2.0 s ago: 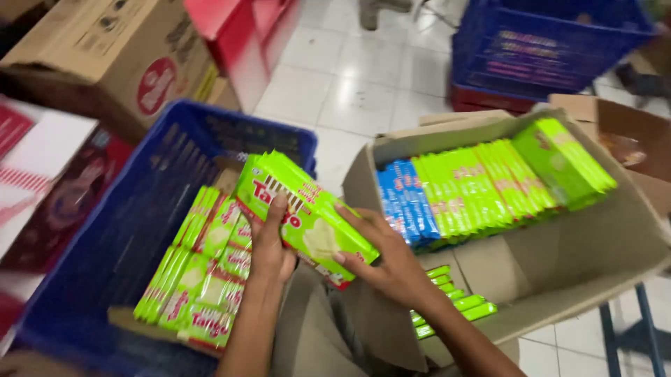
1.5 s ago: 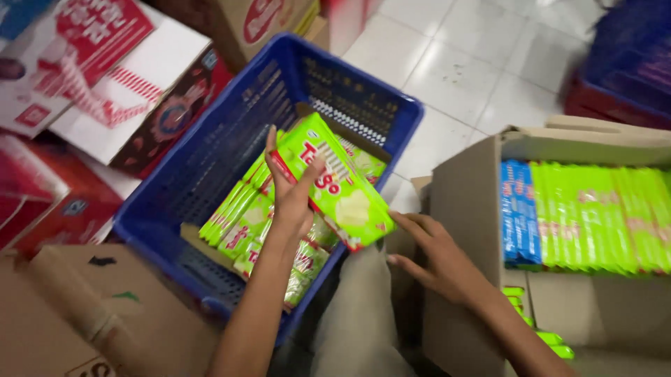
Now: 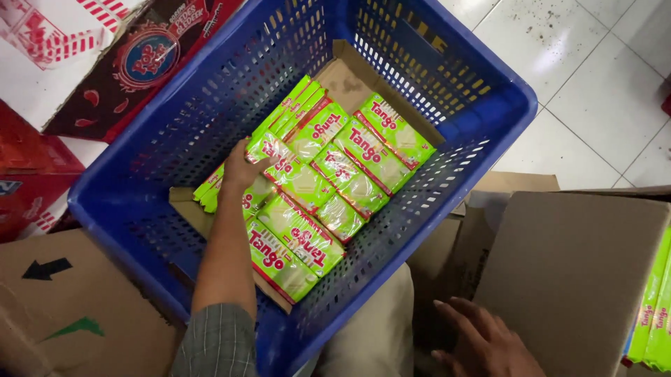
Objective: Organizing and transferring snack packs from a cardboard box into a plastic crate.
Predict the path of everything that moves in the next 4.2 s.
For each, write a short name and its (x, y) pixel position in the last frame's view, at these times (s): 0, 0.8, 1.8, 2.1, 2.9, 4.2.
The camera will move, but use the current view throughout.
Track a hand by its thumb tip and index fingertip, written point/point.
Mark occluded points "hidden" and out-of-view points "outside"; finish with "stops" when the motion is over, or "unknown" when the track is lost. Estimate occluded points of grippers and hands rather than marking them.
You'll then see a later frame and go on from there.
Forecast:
stack of green Tango wafer packs: (304, 186) (329, 211) (325, 213) (318, 205) (329, 212) (329, 212)
left hand: (275, 159)/(250, 139) (302, 207)/(309, 163) (360, 210)/(348, 211) (375, 222)/(372, 222) (363, 222)/(346, 197) outside
right hand: (437, 355)/(438, 302) (439, 355)/(439, 303) (440, 358)/(438, 307) (441, 356)/(440, 306) outside/(442, 354) outside

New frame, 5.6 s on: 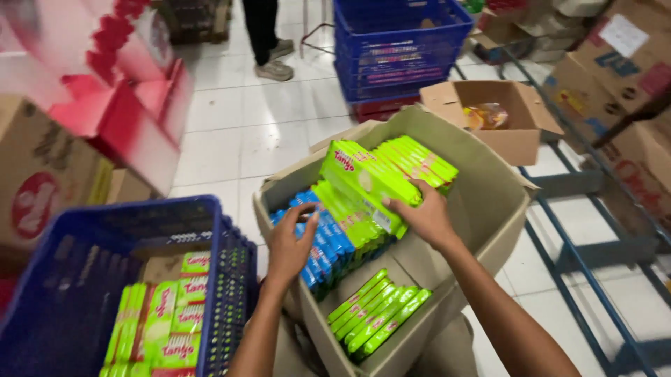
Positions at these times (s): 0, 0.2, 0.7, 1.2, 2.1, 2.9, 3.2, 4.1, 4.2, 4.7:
stack of green Tango wafer packs: (371, 185) (307, 206) (148, 295) (73, 318) (156, 318) (190, 315) (184, 314) stops
bunch of green Tango wafer packs: hidden hidden hidden hidden hidden hidden hidden (376, 269) (376, 269) (361, 278)
left hand: (314, 213)/(317, 203) (271, 215)/(263, 204) (139, 274)/(135, 283) (84, 301)/(21, 331) (138, 324)/(118, 328) (185, 329)/(154, 318) (204, 330)/(176, 319) (332, 236)/(329, 231) (354, 239)/(350, 235) (348, 239)/(341, 228)
right hand: (387, 201)/(410, 182) (334, 247)/(349, 201) (181, 351)/(170, 357) (209, 345)/(197, 335) (258, 331)/(260, 316) (218, 339)/(207, 329) (270, 277)/(259, 272) (409, 268)/(425, 260) (400, 280)/(422, 280) (401, 318)/(396, 290)

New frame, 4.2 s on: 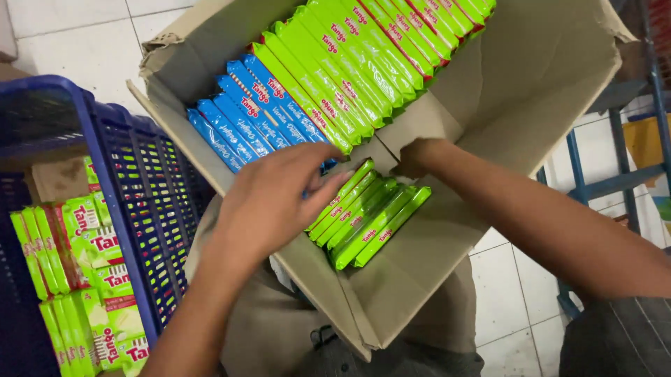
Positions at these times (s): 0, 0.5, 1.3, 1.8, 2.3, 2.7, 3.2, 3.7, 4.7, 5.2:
bunch of green Tango wafer packs: (388, 224) (363, 233) (332, 244) (354, 281) outside outside outside outside outside outside
left hand: (350, 179)/(339, 164) (335, 172)/(320, 146) (314, 163)/(305, 139) (316, 171)/(304, 143) (252, 296)/(252, 182) outside outside outside/(20, 178) (128, 167)/(110, 156) (91, 162)/(94, 158)
right hand: (390, 175)/(416, 171) (398, 235)/(386, 190) (385, 223)/(373, 201) (395, 218)/(371, 176) (441, 228)/(434, 130) outside/(43, 256) outside outside (73, 141)/(54, 129) (104, 135)/(98, 121)

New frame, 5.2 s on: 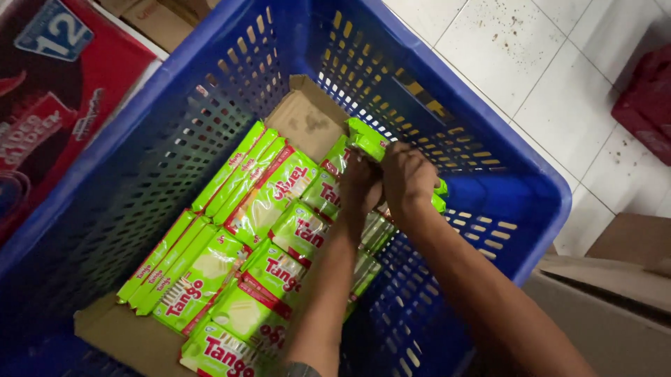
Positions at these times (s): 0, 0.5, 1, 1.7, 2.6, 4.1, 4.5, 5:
bunch of green Tango wafer packs: (392, 162) (392, 166) (401, 149) (442, 174) (448, 166) (439, 168) stops
green Tango wafer pack: hidden hidden (369, 156) (393, 180) (394, 192) (399, 193) (401, 193) (396, 190)
left hand: (372, 172)/(375, 169) (381, 189)/(383, 173) (382, 188)/(383, 191) (376, 181)/(378, 133) (355, 206)/(379, 168) (364, 157)/(357, 124) (370, 165)/(362, 133) (367, 142)/(350, 126)
right hand: (402, 162)/(411, 150) (402, 160)/(404, 152) (425, 179)/(432, 146) (482, 204)/(497, 184) (482, 204)/(496, 185) (478, 203)/(490, 180) (479, 206)/(490, 184) (480, 204)/(484, 180)

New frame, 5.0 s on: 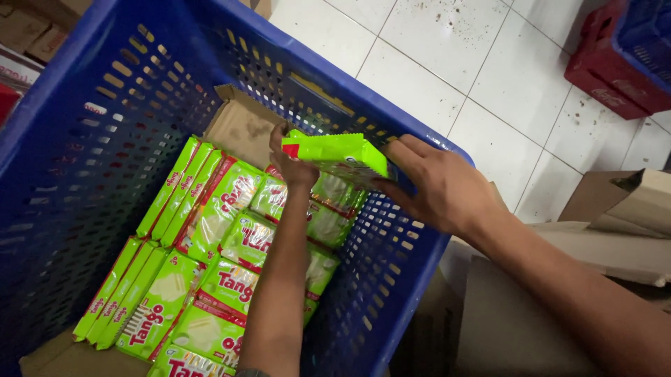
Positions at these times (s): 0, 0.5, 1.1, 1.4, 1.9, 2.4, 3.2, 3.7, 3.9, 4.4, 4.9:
bunch of green Tango wafer packs: (338, 157) (339, 153) (345, 148) (351, 145) (356, 147) (358, 145) (356, 148) (290, 214) (275, 245) (273, 265) (276, 282)
left hand: (304, 141)/(285, 127) (362, 193)/(361, 178) (362, 206)/(365, 182) (354, 216)/(348, 194) (296, 271)/(284, 238) (294, 272)/(281, 239) (294, 273)/(281, 240) (262, 296)/(242, 266) (208, 303)/(196, 275) (235, 302)/(197, 279) (218, 320)/(190, 298)
right hand: (386, 187)/(385, 164) (384, 184)/(384, 159) (384, 188)/(389, 162) (381, 185)/(397, 163) (385, 180)/(391, 158) (379, 179)/(388, 156) (382, 183)/(389, 158) (300, 230)/(301, 205) (276, 257)/(278, 239) (293, 258)/(279, 252) (302, 299)/(288, 279)

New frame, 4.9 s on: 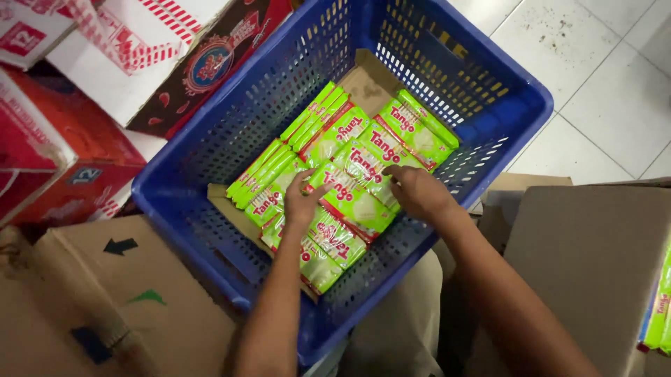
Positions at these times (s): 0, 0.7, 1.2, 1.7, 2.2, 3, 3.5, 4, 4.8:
bunch of green Tango wafer packs: hidden hidden hidden hidden (585, 363) (585, 363) (585, 363) (551, 345) outside
left hand: (332, 186)/(314, 171) (286, 239)/(275, 206) (319, 239)/(286, 196) (330, 261)/(307, 209) (342, 250)/(322, 216) outside outside outside outside
right hand: (392, 185)/(384, 172) (400, 198)/(399, 190) (401, 201)/(402, 188) (400, 202)/(403, 191) (403, 236)/(399, 225) outside (602, 336)/(595, 339) (554, 320)/(546, 316) (589, 358)/(587, 371)

